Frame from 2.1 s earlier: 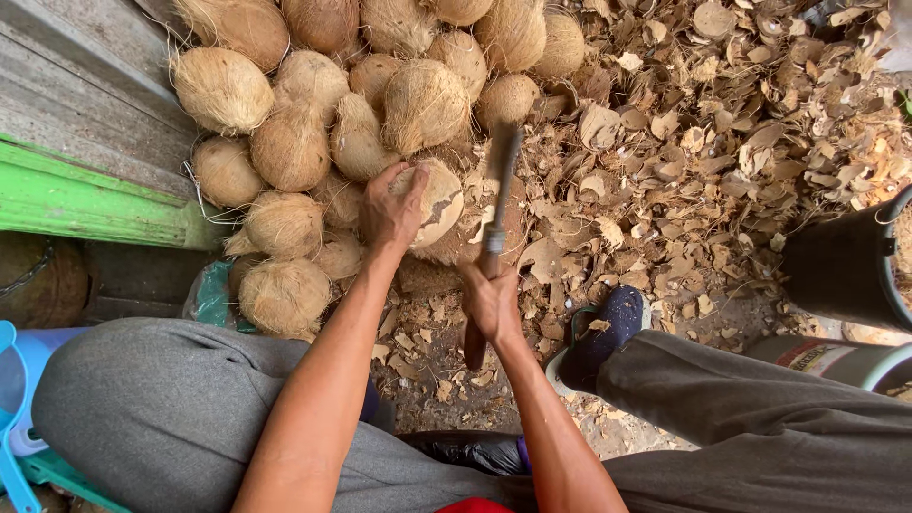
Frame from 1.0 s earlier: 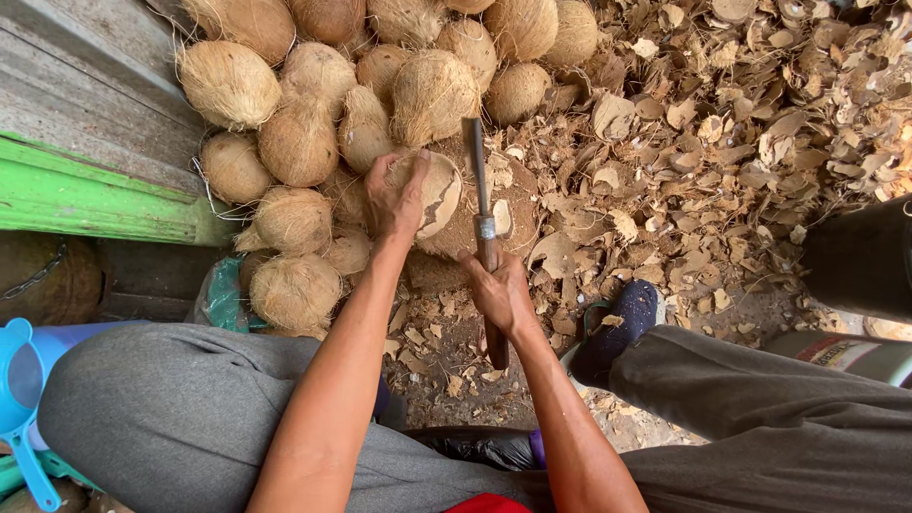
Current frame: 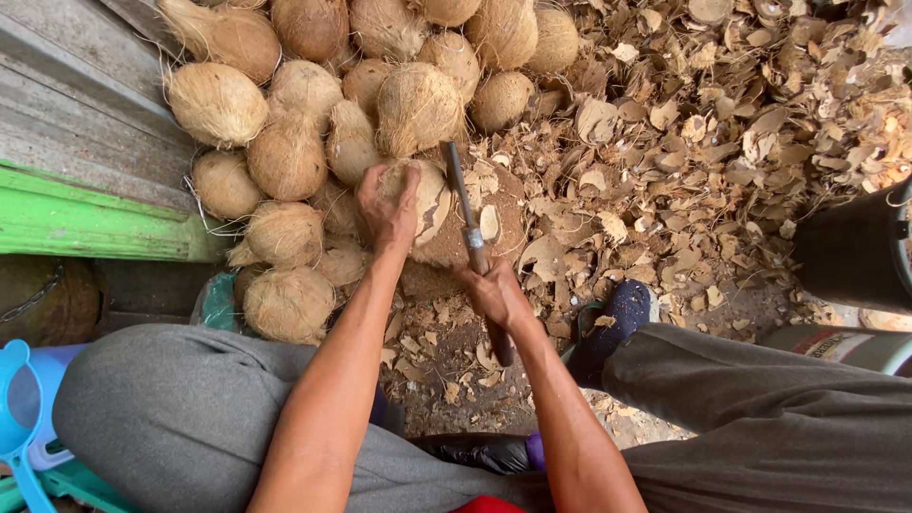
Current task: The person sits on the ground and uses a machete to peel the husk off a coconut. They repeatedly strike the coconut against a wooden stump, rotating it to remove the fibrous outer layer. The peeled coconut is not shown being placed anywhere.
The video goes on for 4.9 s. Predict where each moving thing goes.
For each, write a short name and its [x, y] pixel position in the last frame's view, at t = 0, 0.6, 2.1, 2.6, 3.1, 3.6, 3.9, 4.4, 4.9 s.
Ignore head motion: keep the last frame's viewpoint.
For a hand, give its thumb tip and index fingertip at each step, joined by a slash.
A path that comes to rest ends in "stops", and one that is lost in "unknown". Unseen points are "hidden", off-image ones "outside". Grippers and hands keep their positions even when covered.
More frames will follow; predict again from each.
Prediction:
machete with wooden handle: [475, 239] [507, 209] [469, 244] [476, 238] [593, 218] [530, 211] [489, 229] [521, 212] [497, 230]
left hand: [411, 159]/[391, 160] [412, 157]/[400, 163] [415, 160]/[399, 167] [450, 187]/[401, 151] [436, 196]/[404, 153] [419, 154]/[414, 162] [414, 149]/[415, 163] [412, 150]/[414, 170] [412, 153]/[412, 176]
right hand: [461, 268]/[479, 272] [473, 241]/[479, 263] [446, 270]/[453, 282] [455, 269]/[466, 269] [558, 235]/[556, 250] [498, 249]/[504, 265] [473, 258]/[481, 275] [471, 253]/[476, 276] [457, 256]/[468, 275]

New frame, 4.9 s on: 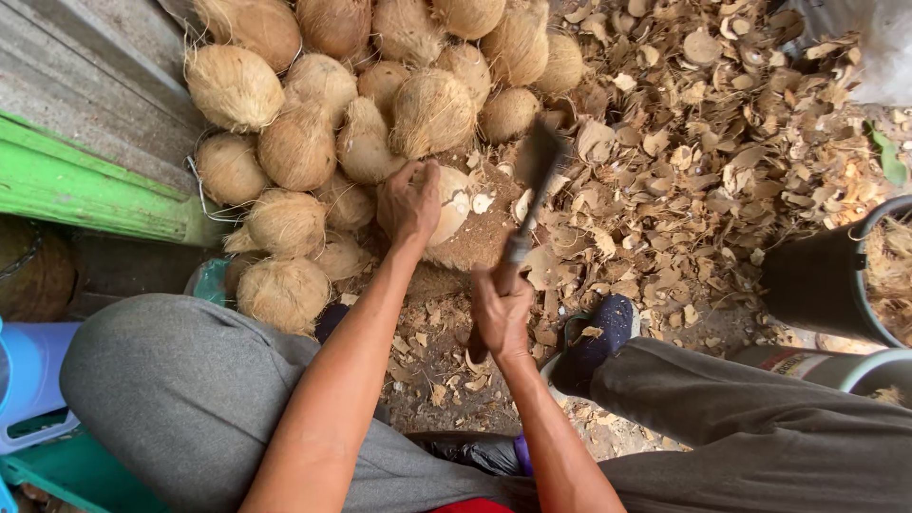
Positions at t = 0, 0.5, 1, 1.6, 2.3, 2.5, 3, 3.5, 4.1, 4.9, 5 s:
machete with wooden handle: [517, 242] [485, 243] [522, 232] [498, 242] [509, 231] [523, 231] [513, 244] [494, 249] [521, 230] [520, 233] [528, 230]
left hand: [436, 161]/[432, 184] [433, 161]/[425, 176] [435, 166]/[425, 176] [440, 163]/[431, 176] [451, 168]/[432, 177] [467, 195]/[430, 182] [454, 176]/[438, 166] [449, 168]/[435, 167] [450, 179]/[433, 177] [444, 170]/[434, 175] [444, 169]/[433, 175]
right hand: [478, 265]/[486, 284] [467, 271]/[475, 295] [481, 266]/[484, 286] [474, 272]/[480, 298] [483, 268]/[490, 294] [496, 262]/[502, 282] [488, 270]/[493, 288] stops

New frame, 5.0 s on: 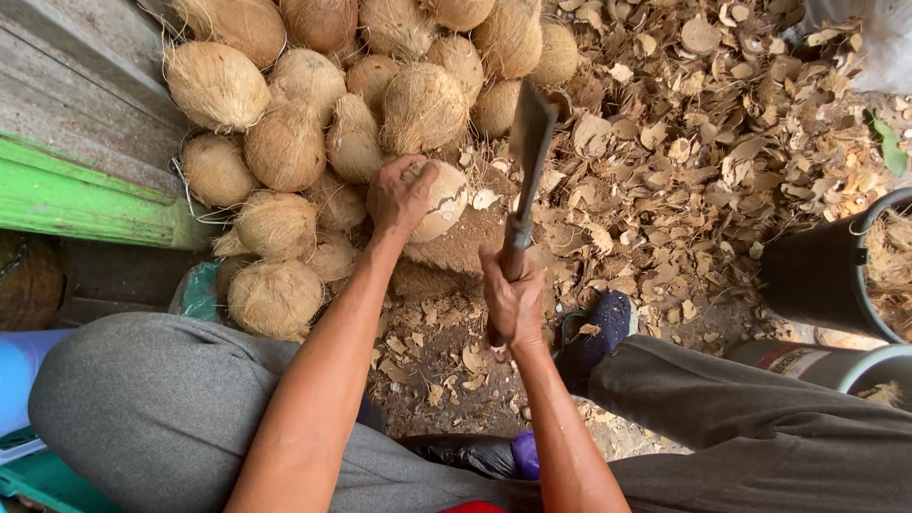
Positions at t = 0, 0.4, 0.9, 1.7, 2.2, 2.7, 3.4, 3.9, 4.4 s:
partly shelled coconut: [428, 200] [424, 200] [410, 196] [514, 204] [512, 197] [447, 197] [434, 202] [424, 191] [435, 191]
machete with wooden handle: [520, 225] [492, 237] [479, 237] [566, 230] [601, 216] [520, 228] [540, 221] [523, 225] [571, 212]
left hand: [434, 164]/[423, 170] [430, 165]/[419, 170] [401, 170]/[399, 162] [507, 199]/[491, 165] [517, 224]/[512, 152] [472, 210]/[441, 149] [465, 204]/[439, 165] [411, 151]/[416, 160] [421, 157]/[426, 181]
right hand: [477, 262]/[489, 288] [470, 264]/[481, 287] [461, 277]/[468, 294] [527, 257]/[533, 271] [554, 244]/[558, 261] [502, 261]/[508, 282] [515, 253]/[520, 264] [501, 259]/[505, 277] [510, 254]/[513, 280]

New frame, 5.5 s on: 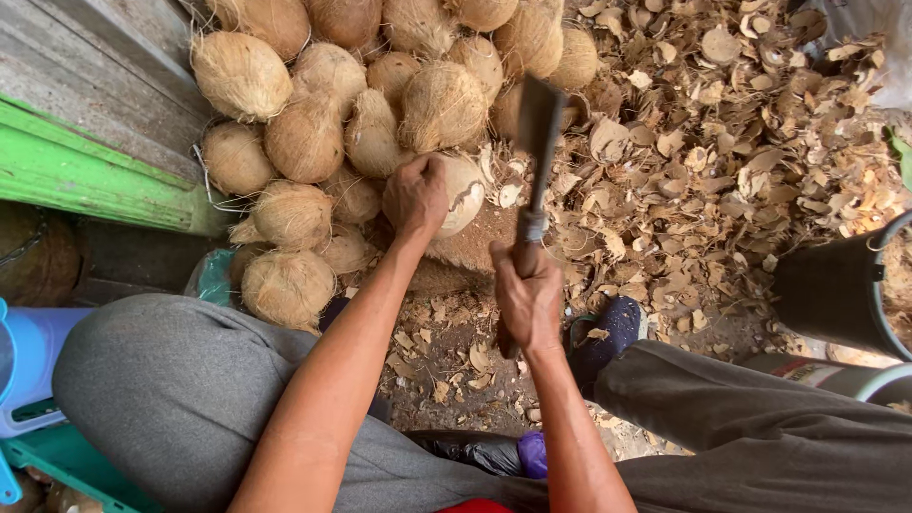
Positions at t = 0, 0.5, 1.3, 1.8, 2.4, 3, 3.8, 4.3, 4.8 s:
machete with wooden handle: [533, 221] [493, 239] [518, 232] [513, 237] [532, 229] [523, 225] [505, 245] [511, 238] [508, 236]
left hand: [433, 153]/[440, 174] [438, 153]/[443, 167] [445, 155]/[448, 161] [448, 156]/[446, 159] [442, 157]/[440, 161] [448, 163]/[440, 161] [456, 161]/[435, 151] [455, 161]/[432, 154] [456, 168]/[431, 158]

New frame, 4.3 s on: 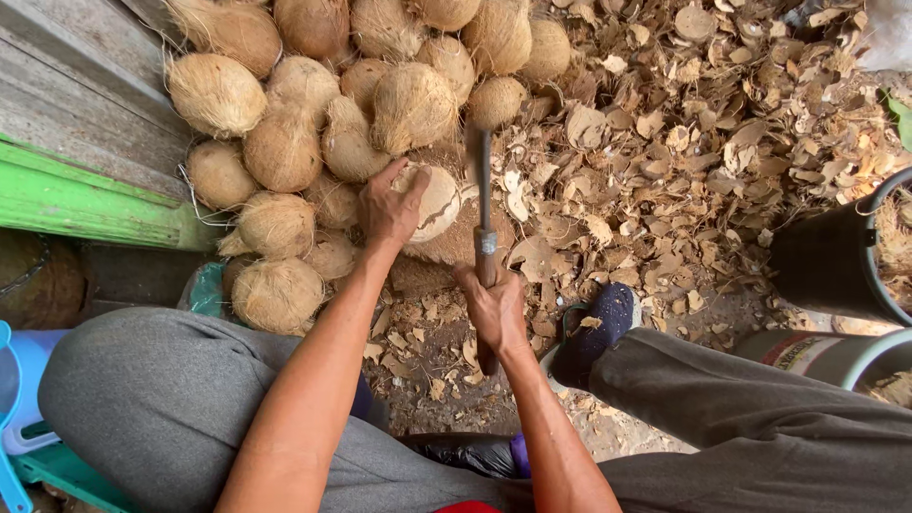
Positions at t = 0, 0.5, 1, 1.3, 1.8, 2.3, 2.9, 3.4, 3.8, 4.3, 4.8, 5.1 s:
partly shelled coconut: [420, 202] [418, 210] [416, 203] [392, 207] [410, 211] [413, 206] [410, 219] [413, 209] [417, 213] [412, 206] [405, 208] [418, 206]
machete with wooden handle: [486, 241] [484, 239] [484, 253] [467, 254] [481, 246] [510, 227] [465, 258] [475, 245] [499, 232] [492, 232] [481, 245] [472, 255]
left hand: [425, 168]/[404, 162] [426, 176]/[404, 167] [408, 173]/[396, 168] [375, 174]/[377, 171] [396, 167]/[391, 174] [396, 170]/[393, 181] [396, 168]/[394, 177] [404, 170]/[394, 175] [408, 170]/[398, 177] [403, 176]/[396, 180] [398, 171]/[390, 174] [408, 167]/[396, 171]
right hand: [465, 266]/[476, 292] [466, 263]/[481, 289] [462, 285]/[471, 300] [451, 288]/[464, 299] [462, 276]/[477, 294] [462, 271]/[470, 295] [451, 276]/[466, 298] [460, 271]/[473, 292] [466, 265]/[477, 292] [462, 270]/[469, 292] stops

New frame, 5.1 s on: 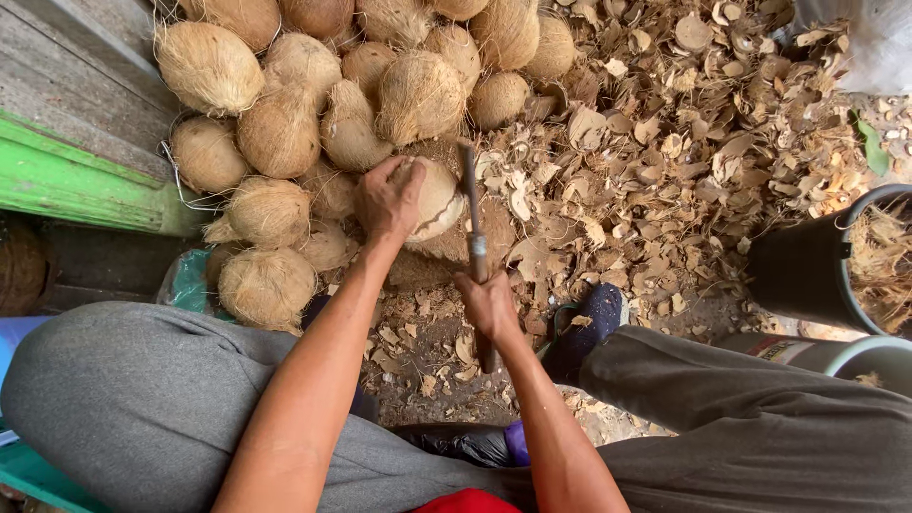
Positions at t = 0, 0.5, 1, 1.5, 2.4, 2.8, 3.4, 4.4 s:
machete with wooden handle: [477, 248] [517, 229] [468, 260] [469, 246] [479, 241] [473, 245] [500, 242] [483, 250]
left hand: [416, 158]/[401, 162] [420, 157]/[404, 155] [396, 154]/[393, 168] [383, 154]/[390, 171] [386, 150]/[383, 172] [396, 152]/[388, 161] [407, 154]/[403, 161] [411, 163]/[393, 160]
right hand: [464, 264]/[475, 280] [469, 261]/[474, 281] [459, 282]/[466, 295] [464, 269]/[474, 294] [476, 266]/[478, 288] [477, 268]/[481, 291] [473, 267]/[483, 292] [463, 282]/[472, 292]

